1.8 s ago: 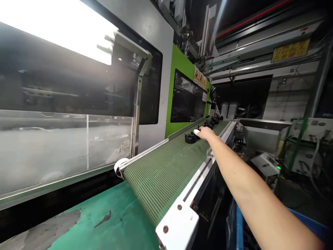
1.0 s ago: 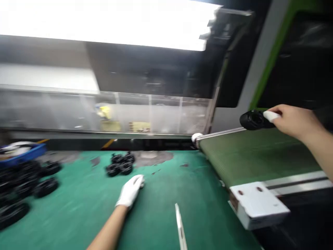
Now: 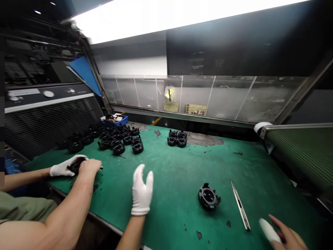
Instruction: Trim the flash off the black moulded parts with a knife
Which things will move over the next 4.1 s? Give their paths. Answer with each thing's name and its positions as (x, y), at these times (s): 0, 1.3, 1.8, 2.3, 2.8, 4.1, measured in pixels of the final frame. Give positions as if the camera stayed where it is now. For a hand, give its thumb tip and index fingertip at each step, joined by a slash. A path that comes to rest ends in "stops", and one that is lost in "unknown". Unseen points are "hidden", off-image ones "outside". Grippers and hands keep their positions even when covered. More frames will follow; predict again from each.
round black moulded part: (209, 197) (208, 231) (209, 228) (196, 210) (198, 215) (185, 212)
slim metal trimming knife: (240, 206) outside (255, 237) (258, 247) (222, 244) (202, 236)
left hand: (150, 173)/(143, 166) (217, 249)/(209, 205) (218, 249)/(209, 206) (195, 209)/(193, 187) (206, 228)/(195, 194) (192, 231)/(183, 193)
right hand: (262, 228)/(257, 208) outside outside/(261, 240) outside/(253, 240) outside/(224, 238) outside/(206, 226)

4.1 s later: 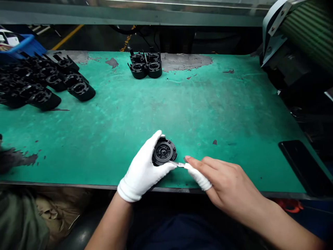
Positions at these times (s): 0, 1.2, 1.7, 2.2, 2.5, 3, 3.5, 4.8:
round black moulded part: (164, 152) (176, 160) (176, 160) (177, 159) (176, 159) (177, 160) stops
slim metal trimming knife: (185, 166) (195, 162) stops
left hand: (174, 165)/(160, 133) (192, 174)/(176, 141) (193, 174)/(177, 141) (192, 169)/(177, 140) (193, 171)/(176, 142) stops
right hand: (207, 173)/(189, 157) (209, 170)/(197, 160) (211, 172)/(197, 160) (211, 173)/(197, 160) (210, 175)/(197, 161) (209, 173)/(198, 160) (206, 169)/(195, 161) (214, 175)/(197, 160)

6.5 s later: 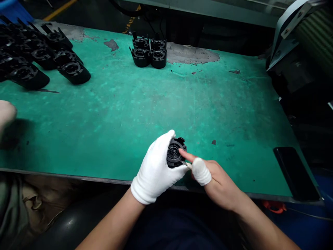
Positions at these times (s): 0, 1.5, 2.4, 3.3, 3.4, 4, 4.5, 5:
slim metal trimming knife: (190, 166) (191, 155) (195, 149) (192, 156) (193, 155) (202, 149) (194, 151) (191, 145)
left hand: (187, 164)/(174, 134) (191, 165)/(173, 132) (192, 167)/(174, 133) (192, 168)/(175, 133) (192, 168)/(175, 133) (189, 170)/(183, 160) (190, 166)/(170, 134) (188, 163)/(173, 136)
right hand: (195, 164)/(180, 154) (200, 162)/(191, 153) (205, 159)/(195, 155) (211, 166)/(197, 163) (214, 166)/(199, 164) (214, 158)/(204, 152) (208, 156)/(196, 152) (207, 148)/(192, 145)

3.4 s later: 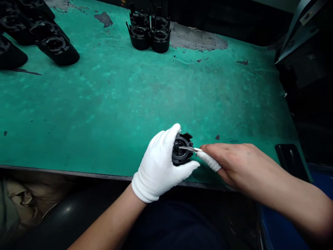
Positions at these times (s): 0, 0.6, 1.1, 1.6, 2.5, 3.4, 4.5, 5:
slim metal trimming knife: (196, 150) (208, 144) (197, 146) (194, 140) (197, 159) (197, 149) (202, 142) (203, 153)
left hand: (196, 164)/(178, 127) (193, 167)/(187, 156) (194, 161)/(173, 128) (191, 159)/(176, 129) (195, 160)/(177, 130) (190, 165)/(171, 129) (193, 186)/(171, 150) (196, 171)/(185, 132)
right hand: (219, 162)/(203, 159) (220, 154)/(209, 148) (212, 152)/(199, 147) (211, 144)/(195, 140) (219, 172)/(203, 169) (213, 161)/(196, 150) (211, 156)/(198, 145) (219, 168)/(204, 153)

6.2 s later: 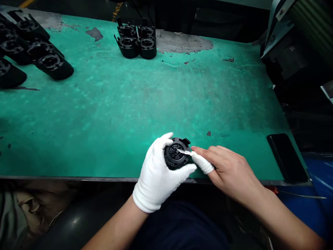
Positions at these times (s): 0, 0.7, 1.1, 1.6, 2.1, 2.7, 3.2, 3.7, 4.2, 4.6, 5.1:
slim metal trimming knife: (191, 153) (194, 152) (192, 151) (197, 163) (199, 158) (199, 155) (193, 148) (193, 165) (193, 164) (189, 161) (190, 164)
left hand: (190, 165)/(173, 142) (189, 165)/(174, 143) (189, 163)/(174, 143) (195, 164)/(175, 145) (195, 161)/(175, 144) (182, 167)/(178, 137) (179, 166)/(181, 136) (191, 169)/(177, 142) (192, 168)/(177, 143) (192, 168)/(178, 144) (193, 171)/(181, 140)
right hand: (201, 160)/(192, 149) (204, 160)/(195, 148) (204, 158)/(194, 145) (208, 170)/(198, 159) (209, 167)/(200, 156) (207, 160)/(198, 152) (208, 151)/(195, 145) (211, 177)/(192, 162) (211, 178)/(191, 163) (208, 174)/(189, 161) (213, 173)/(191, 167)

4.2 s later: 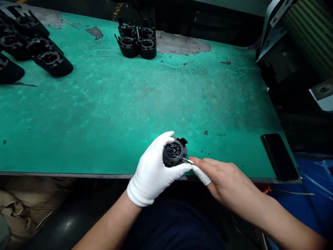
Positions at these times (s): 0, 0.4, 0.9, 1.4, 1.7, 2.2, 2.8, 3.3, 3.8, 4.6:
round black moulded part: (175, 151) (175, 151) (175, 153) (165, 146) (166, 147) (167, 146) stops
slim metal trimming knife: (191, 162) (187, 160) (188, 162) (190, 150) (184, 145) (183, 141) (182, 143) (179, 143) (187, 145) (182, 158)
left hand: (190, 165)/(175, 141) (190, 165)/(176, 141) (190, 167)/(179, 138) (178, 167)/(159, 125) (174, 155)/(163, 128) (174, 154)/(164, 129) (176, 152)/(163, 128) (176, 153)/(163, 129) (173, 156)/(163, 129) (173, 163)/(172, 129)
right hand: (208, 175)/(188, 161) (205, 172)/(187, 159) (210, 171)/(189, 165) (202, 155)/(190, 147) (195, 146)/(183, 141) (199, 145)/(184, 138) (194, 147)/(183, 139) (190, 148)/(180, 141) (198, 153)/(187, 147) (202, 166)/(180, 157)

